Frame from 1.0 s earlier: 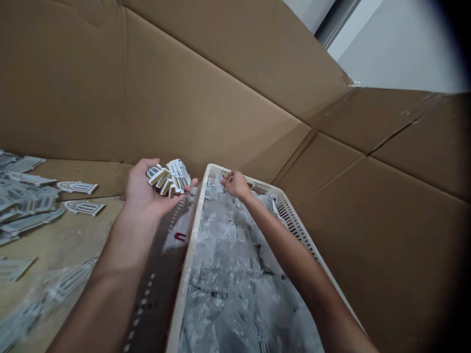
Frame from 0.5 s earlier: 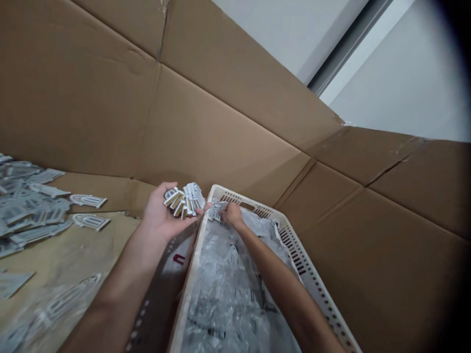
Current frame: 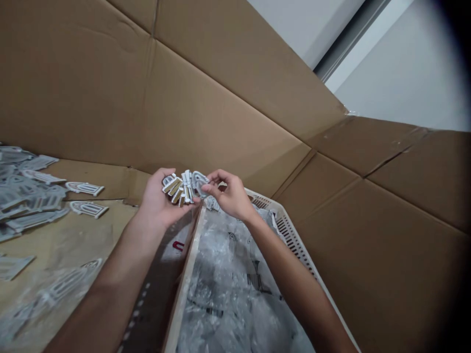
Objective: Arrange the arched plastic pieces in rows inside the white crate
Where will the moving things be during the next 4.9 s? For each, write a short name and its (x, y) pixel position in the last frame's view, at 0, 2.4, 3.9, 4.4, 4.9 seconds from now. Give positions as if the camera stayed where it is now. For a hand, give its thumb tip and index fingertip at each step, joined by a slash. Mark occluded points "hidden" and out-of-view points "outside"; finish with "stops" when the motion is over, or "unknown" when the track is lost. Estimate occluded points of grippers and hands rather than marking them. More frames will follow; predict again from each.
white arched plastic piece: (200, 184) (224, 203) hidden hidden hidden
white arched plastic piece: hidden hidden (210, 194) (213, 194) (221, 197)
right hand: (203, 183)/(208, 181) (234, 208)/(238, 207) (241, 209)/(243, 211) (240, 204)/(242, 205) (214, 193)/(223, 191)

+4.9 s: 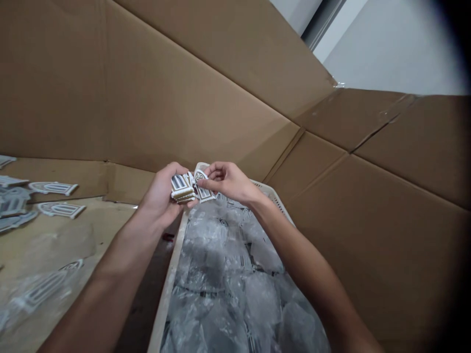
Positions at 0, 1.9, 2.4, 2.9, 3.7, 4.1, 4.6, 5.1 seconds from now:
bunch of white arched plastic pieces: (186, 187) (191, 189) (188, 192) (190, 193) (196, 183) (194, 187) (204, 183) (203, 186)
white arched plastic piece: hidden hidden (244, 180) (246, 199) hidden hidden hidden hidden
white arched plastic piece: hidden hidden hidden hidden (211, 186) (258, 196) (252, 202) hidden
left hand: (190, 174)/(192, 171) (195, 180)/(199, 175) (200, 181)/(206, 180) (190, 168)/(201, 181) (215, 184)/(214, 184) (202, 201)/(204, 182) (219, 196)/(212, 188) (224, 193)/(223, 195)
right hand: (196, 182)/(206, 179) (219, 179)/(220, 185) (236, 181)/(242, 186) (248, 200)/(248, 200) (214, 187)/(215, 193) (260, 196)/(260, 196) (253, 203)/(255, 206) (237, 179)/(233, 186)

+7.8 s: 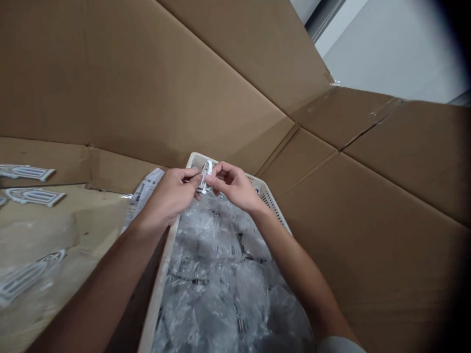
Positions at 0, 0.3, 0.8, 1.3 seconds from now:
white arched plastic piece: (205, 176) (203, 173) (199, 188) (188, 195)
left hand: (208, 177)/(212, 176) (211, 173)/(211, 171) (182, 163)/(179, 161) (176, 160)/(175, 160)
right hand: (206, 176)/(211, 181) (201, 175)/(210, 164) (201, 187)/(204, 189) (190, 194)/(192, 199)

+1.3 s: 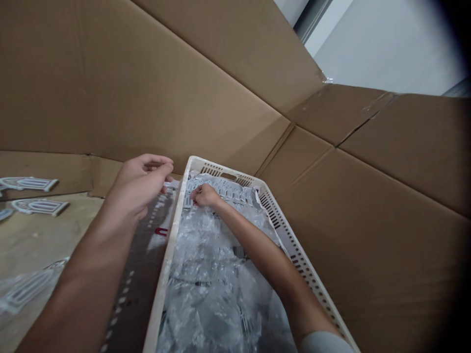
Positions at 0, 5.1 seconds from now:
left hand: (174, 165)/(173, 164) (160, 160)/(175, 154)
right hand: (191, 197)/(192, 202) (210, 189)/(214, 189)

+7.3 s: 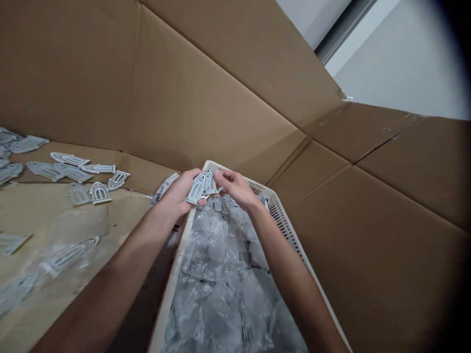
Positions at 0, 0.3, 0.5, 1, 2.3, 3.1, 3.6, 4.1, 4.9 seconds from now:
second bunch of white arched plastic pieces: (201, 186) (198, 184) (197, 183) (197, 182) hidden (216, 184) stops
white arched plastic piece: hidden (221, 176) (238, 195) (233, 206) (234, 208) hidden hidden hidden hidden
white arched plastic piece: hidden hidden hidden hidden hidden (249, 190) (257, 205) (262, 211) (254, 211)
right hand: (215, 172)/(214, 182) (223, 173)/(225, 180) (239, 194)/(242, 196) (232, 197)/(237, 202) (243, 209)/(247, 209) (249, 188)/(249, 191) (255, 207)/(260, 205) (260, 211)/(265, 208) (251, 211)/(255, 212)

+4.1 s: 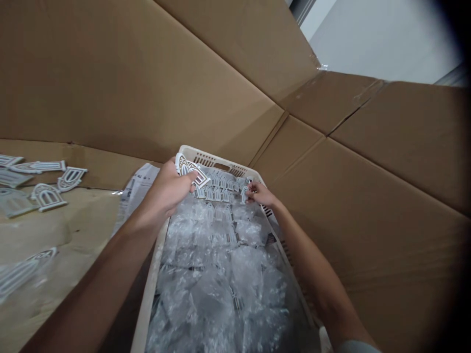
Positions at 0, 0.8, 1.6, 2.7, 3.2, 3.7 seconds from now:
second bunch of white arched plastic pieces: (191, 172) (193, 172) (194, 173) (192, 174) (200, 180) (208, 182)
white arched plastic piece: (244, 192) (237, 194) (234, 196) (233, 195) (233, 195) hidden
left hand: (198, 174)/(194, 169) (198, 176)/(196, 172) (203, 176)/(203, 175) (204, 177)/(202, 179) (206, 180)/(204, 181) (210, 184)/(212, 178)
right hand: (242, 193)/(248, 189) (235, 194)/(238, 194) (233, 194)/(237, 196) (245, 186)/(250, 187) (241, 198)/(243, 198) (226, 176)/(224, 183)

